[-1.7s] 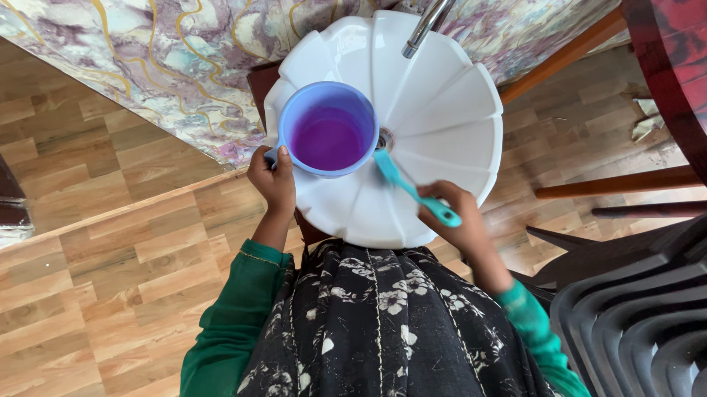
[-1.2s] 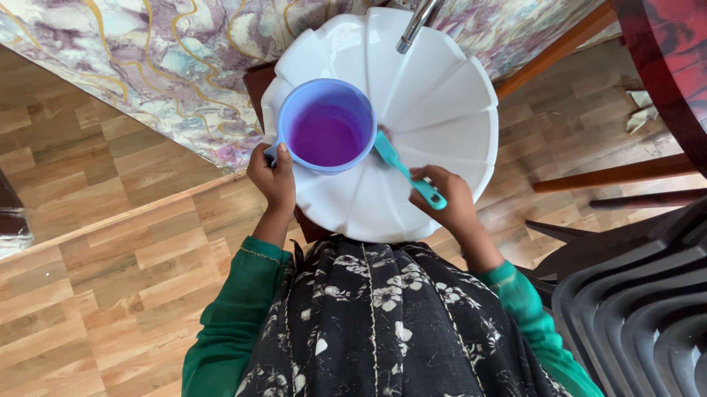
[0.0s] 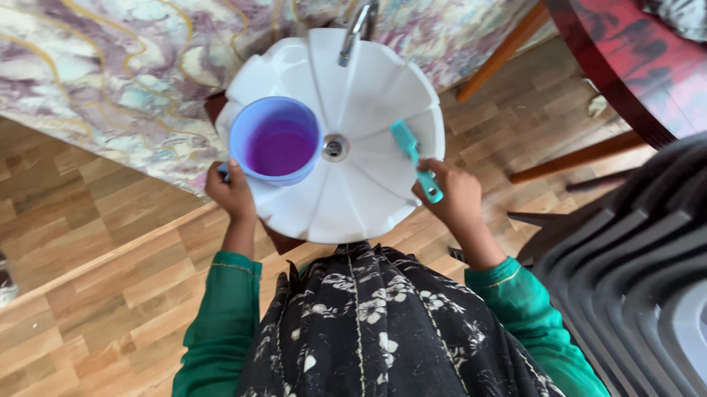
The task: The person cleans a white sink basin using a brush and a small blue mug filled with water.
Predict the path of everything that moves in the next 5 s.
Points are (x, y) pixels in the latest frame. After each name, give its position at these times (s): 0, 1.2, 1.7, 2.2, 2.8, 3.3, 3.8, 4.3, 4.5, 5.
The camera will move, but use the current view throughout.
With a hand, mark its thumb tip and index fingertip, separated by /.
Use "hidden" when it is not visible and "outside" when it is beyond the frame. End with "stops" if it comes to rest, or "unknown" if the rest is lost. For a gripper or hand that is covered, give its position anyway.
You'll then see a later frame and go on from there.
blue plastic mug: (276, 141) (270, 125) (277, 120) stops
turquoise scrub brush: (418, 162) (381, 149) (367, 145) (387, 140) (363, 160) (377, 159) (369, 163) (348, 174) (372, 194) (362, 206)
left hand: (233, 159)/(233, 173) (222, 128)/(222, 142) (230, 120)/(229, 137) (234, 121)/(233, 139) (236, 121)/(232, 139) (237, 122)/(232, 139) (236, 122)/(231, 140) (237, 120)/(231, 138) (239, 120)/(231, 138) (243, 121)/(235, 135)
right hand: (414, 186)/(419, 168) (369, 180)/(379, 163) (356, 175)/(365, 160) (371, 173)/(383, 154) (351, 189)/(364, 167) (358, 187)/(369, 170) (356, 188)/(369, 168) (342, 200)/(355, 182) (353, 218)/(365, 202) (339, 231)/(354, 213)

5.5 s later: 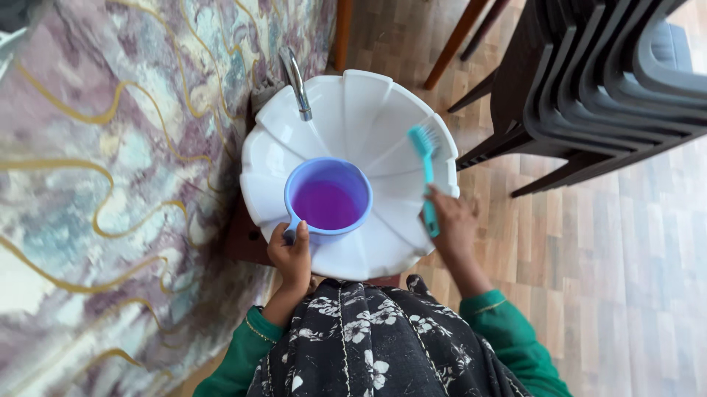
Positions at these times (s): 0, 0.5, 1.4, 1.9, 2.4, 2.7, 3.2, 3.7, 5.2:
blue plastic mug: (328, 198) (299, 171) (308, 175) (312, 178) (310, 176) (299, 172) stops
turquoise scrub brush: (428, 180) (419, 178) (422, 204) (427, 201) (441, 197) (420, 206) (408, 202) (380, 200) (372, 202)
left hand: (302, 222)/(300, 231) (261, 189)/(261, 200) (271, 191)/(265, 200) (275, 193)/(266, 203) (268, 190)/(262, 200) (255, 194)/(255, 208) (254, 193)/(251, 206) stops
right hand: (418, 210)/(422, 193) (405, 209)/(412, 194) (410, 232)/(425, 212) (424, 224)/(434, 210) (440, 219)/(449, 201) (422, 228)/(428, 212) (413, 218)/(415, 200) (387, 219)/(389, 204) (373, 218)/(377, 207)

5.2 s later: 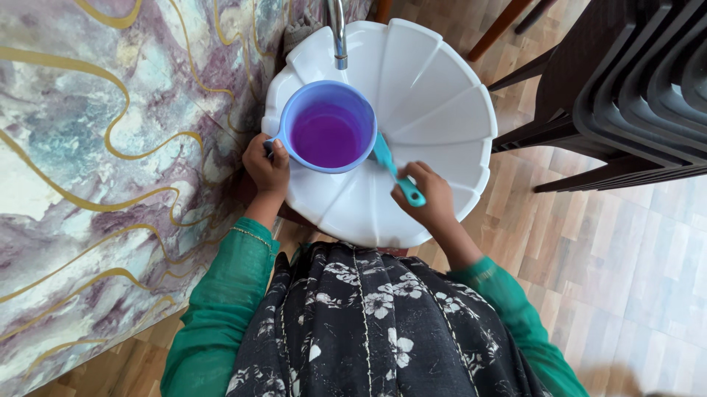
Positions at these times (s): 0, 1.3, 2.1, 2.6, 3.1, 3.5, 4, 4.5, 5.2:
blue plastic mug: (328, 127) (329, 126) (328, 126) (328, 127) (329, 127) (329, 129) (322, 122) (304, 87) (290, 85)
turquoise scrub brush: (398, 173) (435, 181) (430, 195) (423, 208) (422, 214) (412, 194) (394, 181) (376, 179) (350, 179)
left hand: (280, 139)/(272, 152) (279, 136)/(272, 149) (279, 137)/(272, 149) (279, 137)/(271, 149) (279, 137)/(271, 150) (281, 141)/(274, 152) (271, 132)/(271, 149) (248, 100)/(249, 126) (229, 102)/(237, 127)
right hand: (395, 190)/(403, 179) (437, 196)/(443, 181) (433, 201)/(437, 193) (429, 215)/(431, 205) (430, 221)/(431, 213) (414, 210)/(420, 197) (397, 198)/(402, 185) (381, 200)/(387, 191) (351, 200)/(360, 187)

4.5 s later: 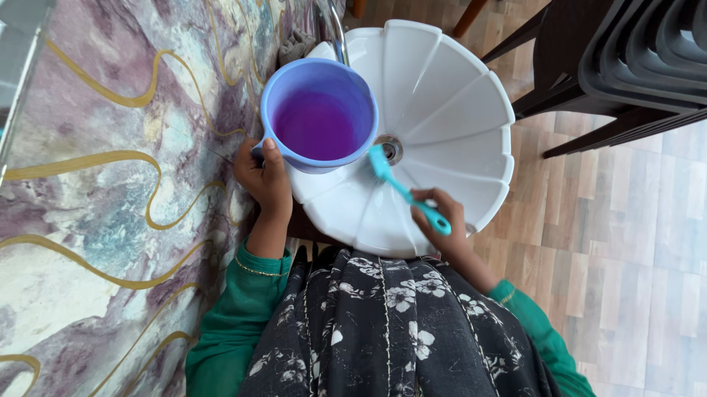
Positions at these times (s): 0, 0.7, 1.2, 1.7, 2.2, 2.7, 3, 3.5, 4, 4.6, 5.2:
blue plastic mug: (319, 115) (307, 117) (304, 130) (300, 133) (308, 131) (324, 135) (324, 137) (338, 136) (332, 127) (334, 128) (339, 133)
turquoise scrub brush: (407, 193) (381, 197) (389, 187) (391, 185) (393, 186) (398, 183) (398, 183) (398, 183) (389, 177) (406, 221) (425, 221)
left hand: (268, 141)/(270, 163) (252, 148)/(260, 168) (248, 162)/(255, 179) (247, 163)/(253, 181) (257, 163)/(262, 179) (275, 157)/(275, 177) (280, 156)/(278, 174) (294, 151)/(291, 168) (292, 151)/(291, 167) stops
right hand: (412, 210)/(415, 199) (382, 215)/(388, 201) (388, 203)/(393, 191) (393, 205)/(397, 191) (392, 212)/(395, 197) (436, 260)/(397, 234) (511, 326)/(469, 301) (465, 263)/(434, 234) (399, 226)/(379, 215) (462, 218)/(443, 215) (444, 230)/(436, 223)

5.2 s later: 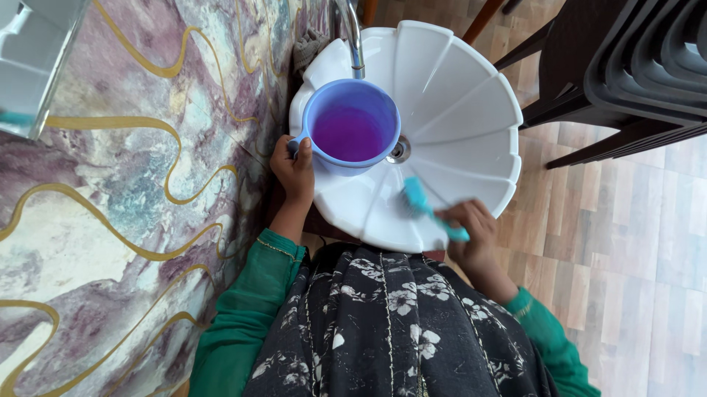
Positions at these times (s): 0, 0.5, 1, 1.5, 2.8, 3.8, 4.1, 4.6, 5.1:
turquoise scrub brush: (434, 213) (434, 205) (423, 188) (420, 182) (444, 184) (465, 168) (483, 165) (498, 165) (485, 159)
right hand: (453, 221)/(445, 215) (453, 199)/(440, 202) (442, 194)/(430, 192) (435, 200)/(426, 196) (473, 206)/(466, 191) (484, 184)/(482, 180) (506, 175)/(505, 172) (533, 175)/(527, 169) (502, 180)/(499, 175)

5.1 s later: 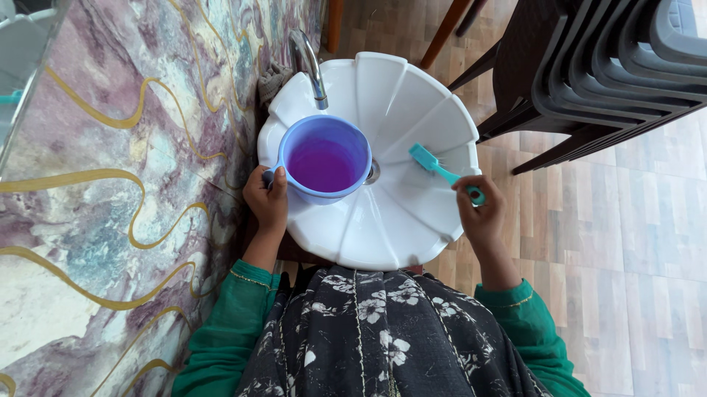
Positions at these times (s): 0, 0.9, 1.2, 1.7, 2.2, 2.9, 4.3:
turquoise scrub brush: (446, 174) (398, 183) (413, 171) (397, 157) (396, 142) (380, 154) (362, 97)
right hand: (464, 192)/(460, 188) (402, 210)/(407, 202) (409, 205)/(417, 193) (406, 188)/(408, 180) (405, 176)/(408, 167) (391, 186)/(392, 179) (383, 139)/(381, 117)

